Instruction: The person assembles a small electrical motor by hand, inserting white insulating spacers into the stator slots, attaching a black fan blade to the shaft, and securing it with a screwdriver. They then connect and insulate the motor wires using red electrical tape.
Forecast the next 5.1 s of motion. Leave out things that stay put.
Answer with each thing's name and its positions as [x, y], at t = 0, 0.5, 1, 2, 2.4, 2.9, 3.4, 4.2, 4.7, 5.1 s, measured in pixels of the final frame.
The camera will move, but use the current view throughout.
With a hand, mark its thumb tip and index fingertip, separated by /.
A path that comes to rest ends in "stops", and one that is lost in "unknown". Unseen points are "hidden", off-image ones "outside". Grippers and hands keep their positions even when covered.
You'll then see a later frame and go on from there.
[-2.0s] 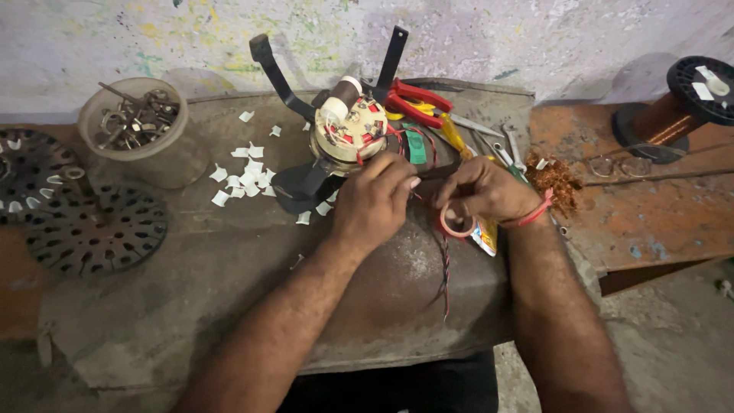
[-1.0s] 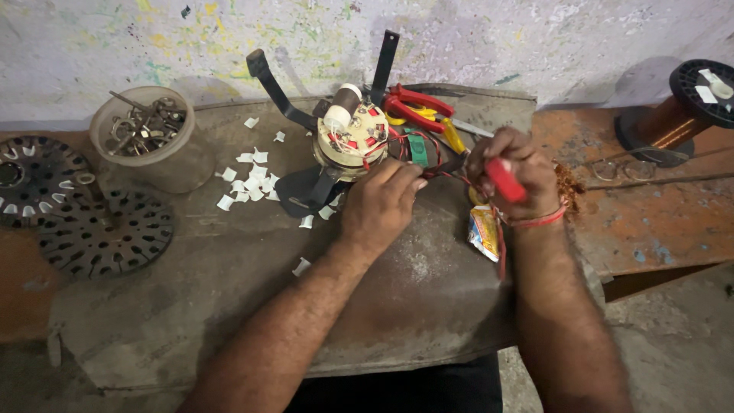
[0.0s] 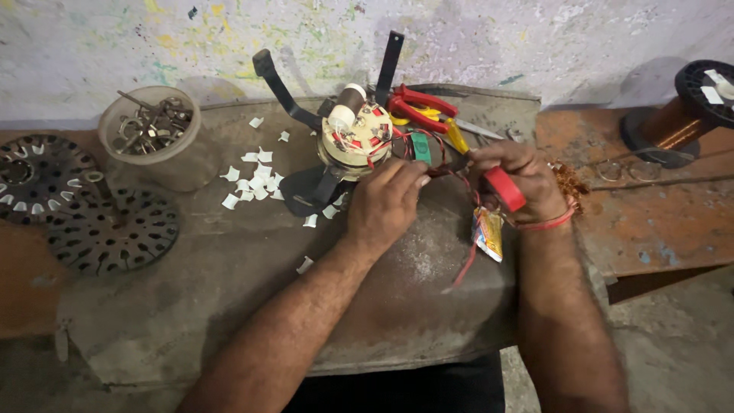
red electrical tape roll: [502, 189] [520, 183] [514, 175] [456, 156] [449, 155] [441, 159] [447, 159] [453, 174] [453, 189] [453, 203]
twisted red and black wire: [476, 206] [451, 172] [470, 157] [475, 213] [477, 216] [472, 217] [468, 216] stops
right hand: [492, 183]/[477, 162] [534, 171]/[484, 154] [515, 166]/[481, 149] [460, 148]/[453, 133] [448, 144]/[457, 140] [444, 150]/[450, 147] [447, 150]/[452, 147] [456, 166]/[459, 159] [458, 184]/[463, 172] [461, 201]/[465, 187]

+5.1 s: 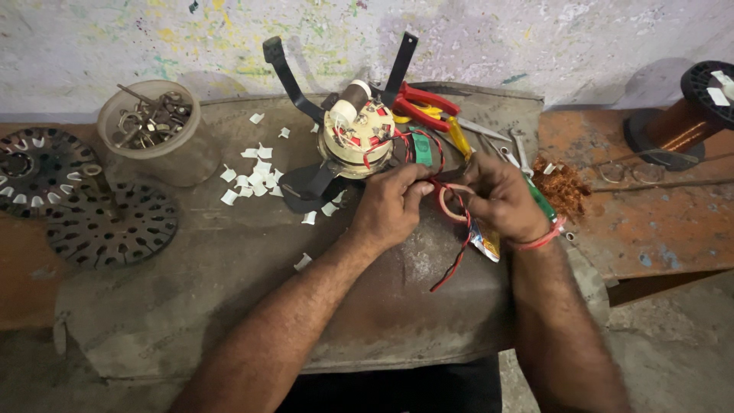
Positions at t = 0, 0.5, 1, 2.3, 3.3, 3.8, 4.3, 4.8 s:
red electrical tape roll: [456, 203] [452, 236] [453, 162] [438, 165] [443, 191] [443, 193] [437, 207] [419, 185]
twisted red and black wire: [468, 220] [486, 208] [465, 216] [459, 212] [462, 209] [466, 208] [461, 207] [446, 209]
right hand: [464, 201]/[468, 187] [453, 233]/[448, 223] [455, 153]/[455, 145] [447, 158]/[447, 151] [459, 179]/[453, 164] [454, 188]/[449, 178] [445, 203]/[441, 193] [429, 208]/[425, 193]

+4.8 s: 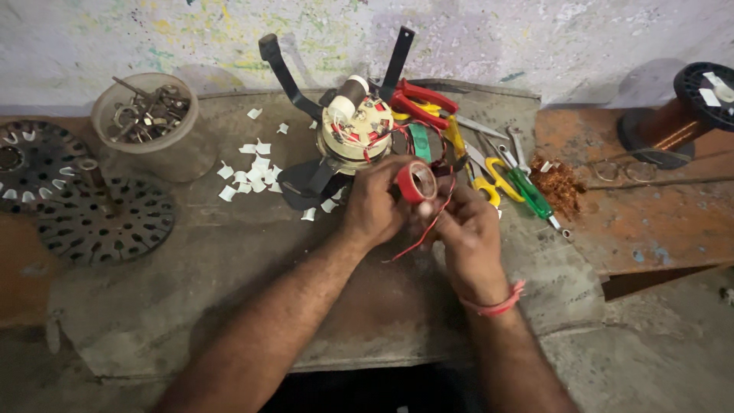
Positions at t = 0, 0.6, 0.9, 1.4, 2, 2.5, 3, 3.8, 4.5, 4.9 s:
red electrical tape roll: [416, 182] [418, 157] [421, 157] [416, 160] [415, 158] [417, 156] [421, 154] [418, 162] [420, 149] [421, 145]
left hand: [424, 189]/[421, 164] [425, 180]/[405, 167] [427, 180]/[408, 152] [431, 186]/[411, 144] [429, 184]/[417, 144] [424, 184]/[414, 138] [425, 185]/[421, 148] [424, 180]/[413, 138] [428, 172]/[401, 122] [429, 165]/[409, 129]
right hand: [427, 206]/[423, 191] [466, 178]/[458, 181] [454, 145]/[440, 142] [449, 183]/[450, 157] [430, 186]/[449, 159] [429, 184]/[447, 162] [426, 181]/[444, 165] [432, 184]/[439, 167] [435, 175]/[446, 158] [433, 176]/[447, 157]

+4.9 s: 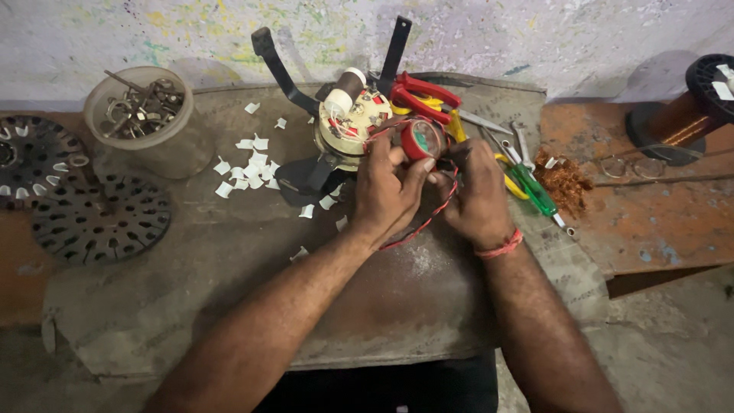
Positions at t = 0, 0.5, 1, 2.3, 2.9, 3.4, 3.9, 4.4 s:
red electrical tape roll: [421, 141] [421, 139] [429, 145] [428, 189] [431, 206] [433, 207] [433, 196] [430, 200]
twisted red and black wire: [448, 200] [451, 199] [447, 197] [445, 203] [447, 203] [449, 205] [435, 208] [440, 209]
left hand: [429, 161]/[408, 124] [427, 160]/[404, 124] [425, 164]/[409, 129] [426, 176]/[424, 152] [443, 177]/[432, 174] [444, 177]/[438, 164] [428, 179]/[432, 157] [441, 173]/[440, 176]
right hand: [433, 173]/[447, 153] [426, 177]/[435, 143] [429, 177]/[443, 154] [439, 225]/[426, 190] [421, 222]/[423, 196] [427, 227]/[432, 203] [427, 224]/[446, 213] [424, 201]/[434, 177]

